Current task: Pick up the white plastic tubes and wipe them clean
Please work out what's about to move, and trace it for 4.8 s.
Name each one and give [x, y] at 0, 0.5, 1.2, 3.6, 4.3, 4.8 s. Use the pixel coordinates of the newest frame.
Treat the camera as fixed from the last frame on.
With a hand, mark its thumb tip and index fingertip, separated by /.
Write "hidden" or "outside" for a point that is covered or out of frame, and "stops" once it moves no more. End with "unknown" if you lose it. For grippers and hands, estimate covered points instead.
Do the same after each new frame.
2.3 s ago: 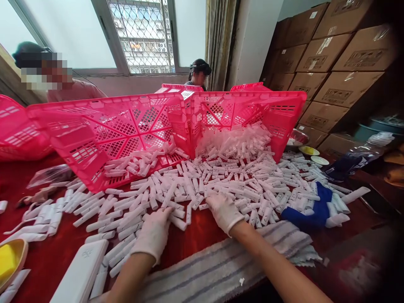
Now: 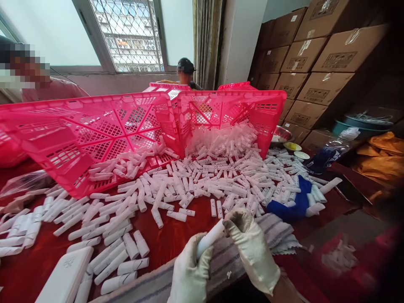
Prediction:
white plastic tube: [157, 218] [157, 218] [156, 216] [203, 230] [241, 256] hidden
white plastic tube: [177, 216] [177, 216] [177, 216] [177, 216] [177, 216] [185, 230]
left hand: [211, 245]/[207, 237] [217, 244]/[218, 254] [167, 223]/[162, 212] [208, 236]/[207, 229] [232, 257]/[228, 252] [186, 230]/[187, 227]
right hand: [222, 218]/[225, 222] [218, 228]/[214, 232] unknown

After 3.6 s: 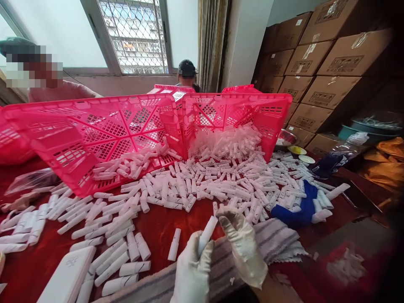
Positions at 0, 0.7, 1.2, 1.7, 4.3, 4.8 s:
white plastic tube: [207, 234] [245, 261] hidden hidden hidden hidden
white plastic tube: [174, 244] [174, 244] [187, 233] [211, 233] hidden hidden
white plastic tube: hidden hidden hidden hidden [194, 230] [210, 231]
left hand: [211, 240]/[209, 233] [236, 263]/[231, 258] [188, 232]/[189, 230] [215, 243]/[215, 236] [196, 233]/[196, 226] [208, 235]/[210, 251]
right hand: [218, 217]/[215, 217] [257, 249]/[255, 251] [223, 211]/[217, 209] [216, 215]/[219, 204] [215, 206]/[209, 198] [215, 208]/[218, 209]

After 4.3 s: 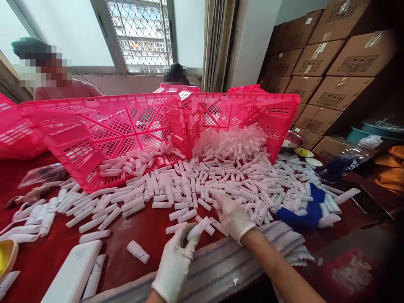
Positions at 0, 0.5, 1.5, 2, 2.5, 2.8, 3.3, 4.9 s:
white plastic tube: [198, 229] [214, 230] [264, 263] hidden hidden hidden hidden hidden
white plastic tube: hidden [195, 231] [195, 231] [197, 220] [205, 227] [215, 235] [219, 238] [243, 248]
left hand: [200, 232]/[200, 225] [212, 234]/[214, 250] [213, 243]/[216, 241] [200, 222]/[200, 215] [209, 229]/[210, 227] [218, 238]/[214, 232] [220, 242]/[217, 237] [236, 256]/[235, 242]
right hand: [219, 205]/[213, 197] [220, 208]/[222, 209] [257, 239]/[259, 240] [241, 225]/[234, 225] [228, 214]/[227, 214] [229, 214]/[230, 219] unknown

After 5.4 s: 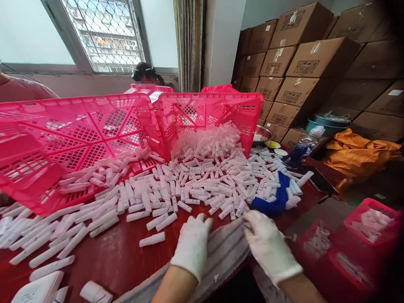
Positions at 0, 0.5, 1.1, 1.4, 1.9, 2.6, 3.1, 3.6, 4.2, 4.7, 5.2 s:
white plastic tube: [203, 221] [194, 228] [199, 235] [207, 249] [213, 255] hidden hidden hidden hidden hidden hidden
white plastic tube: [152, 240] [152, 240] [152, 240] [152, 240] [152, 240] [172, 232] [180, 233] [196, 235] [201, 237] [200, 240] hidden
white plastic tube: [167, 222] [167, 222] [167, 222] [167, 222] [167, 222] [167, 222] [167, 222] [167, 222] [167, 222] [167, 222] [177, 221]
left hand: [205, 236]/[215, 226] [192, 225]/[191, 222] [199, 234]/[201, 241] [201, 241]/[206, 269] [211, 246]/[221, 256] [174, 227]/[171, 222] [184, 233]/[178, 229] [196, 241]/[193, 234] [194, 241]/[199, 255] [204, 247]/[208, 265] [179, 222]/[182, 208]

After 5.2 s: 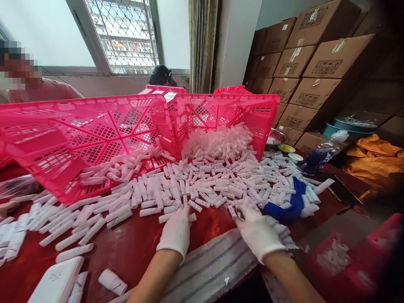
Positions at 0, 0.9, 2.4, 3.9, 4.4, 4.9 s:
white plastic tube: [189, 219] [214, 243] hidden hidden hidden hidden
white plastic tube: [167, 217] [167, 217] [169, 213] [204, 236] hidden hidden
bunch of white plastic tubes: hidden [147, 188] [147, 188] [147, 188] [139, 188] [150, 221]
left hand: [189, 221]/[192, 207] [215, 243]/[210, 243] [178, 225]/[178, 215] [211, 240]/[213, 247] [157, 173]/[153, 172] [163, 193]/[160, 183]
right hand: [233, 216]/[231, 209] [226, 211]/[219, 212] unknown

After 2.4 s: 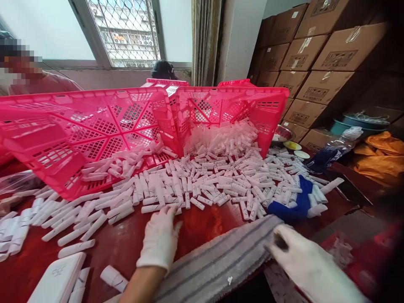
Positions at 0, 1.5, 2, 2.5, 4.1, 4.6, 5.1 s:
white plastic tube: [170, 212] [208, 238] hidden hidden hidden hidden hidden
white plastic tube: hidden hidden hidden hidden [155, 218] [202, 242] [211, 241]
bunch of white plastic tubes: [148, 186] [148, 186] [140, 185] [152, 219] [139, 242] stops
left hand: [180, 224]/[180, 213] [215, 241]/[216, 247] [158, 170]/[155, 170] [165, 191]/[161, 181] [162, 216]/[157, 209] [207, 241]/[203, 232] [213, 245]/[208, 237]

